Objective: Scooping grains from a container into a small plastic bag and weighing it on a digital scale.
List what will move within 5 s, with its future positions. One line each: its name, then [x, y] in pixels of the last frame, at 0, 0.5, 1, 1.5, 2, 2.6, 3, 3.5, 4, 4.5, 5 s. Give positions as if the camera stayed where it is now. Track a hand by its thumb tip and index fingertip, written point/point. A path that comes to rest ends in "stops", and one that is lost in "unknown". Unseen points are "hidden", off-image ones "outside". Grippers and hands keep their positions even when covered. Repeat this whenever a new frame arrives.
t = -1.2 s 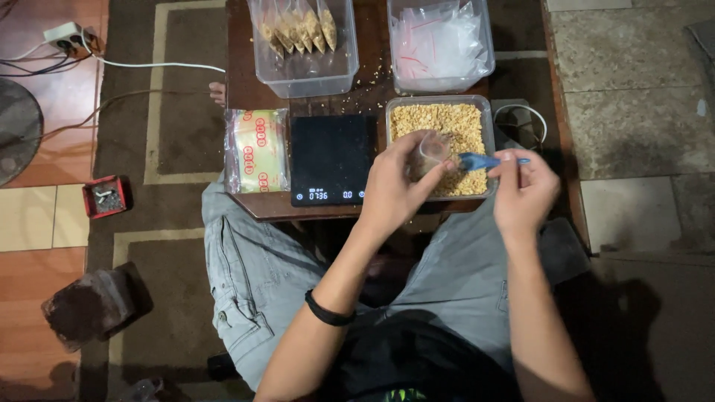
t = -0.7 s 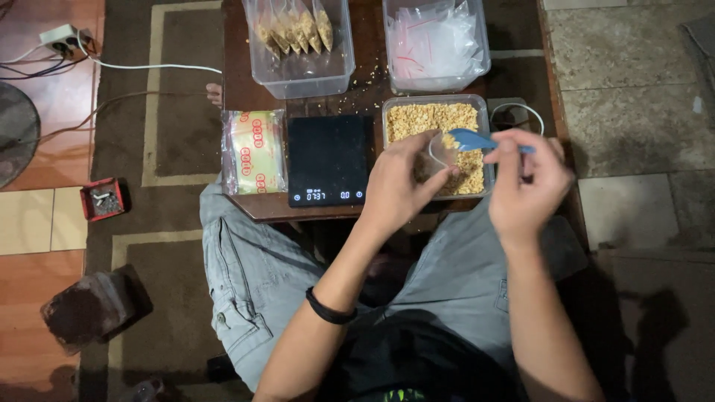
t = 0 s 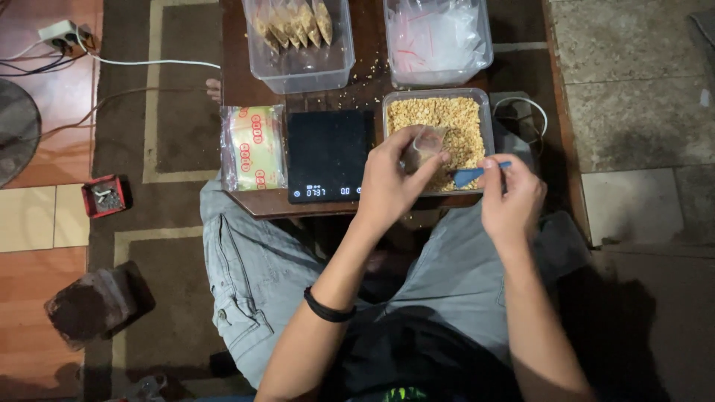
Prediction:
blue plastic spoon: [476, 173] [507, 142] [501, 152] [493, 152] [489, 141] [475, 170] [498, 158] [496, 148] [474, 173] [511, 140] [505, 148]
small clear plastic bag: [425, 150] [437, 157] [425, 153] [430, 152] [437, 151] [431, 151] [437, 156] [433, 152] [432, 150] [437, 155] [428, 150]
left hand: [445, 160]/[432, 136] [448, 176]/[439, 138] [442, 165]/[429, 136] [445, 164]/[432, 138] [453, 170]/[436, 133] [448, 164]/[433, 134] [453, 171]/[437, 133] [448, 166]/[434, 132] [447, 167]/[433, 136] [452, 171]/[435, 131] [446, 163]/[432, 134]
right hand: [490, 163]/[481, 165] [537, 134]/[516, 139] [519, 141]/[508, 146] [515, 143]/[500, 145] [513, 136]/[501, 137] [492, 160]/[483, 164] [525, 148]/[508, 152] [518, 139]/[503, 144] [490, 162]/[478, 169] [538, 133]/[526, 135] [524, 137]/[514, 144]

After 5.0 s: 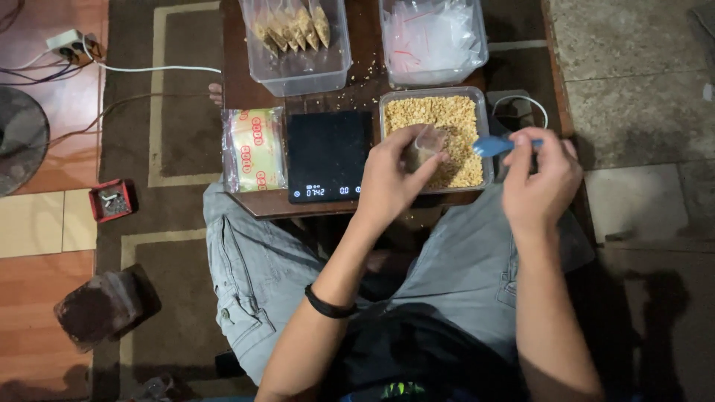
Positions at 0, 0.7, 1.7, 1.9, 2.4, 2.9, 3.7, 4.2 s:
blue plastic spoon: [503, 145] [503, 142] [480, 144] [497, 136] [486, 134] [473, 163] [496, 136] [479, 159]
right hand: [522, 134]/[511, 141] [530, 136]/[517, 137] [500, 135]/[486, 140] [526, 129]/[508, 131] [506, 127]/[492, 132] [488, 154]/[476, 161] [521, 130]/[504, 132] [496, 153]/[487, 151]

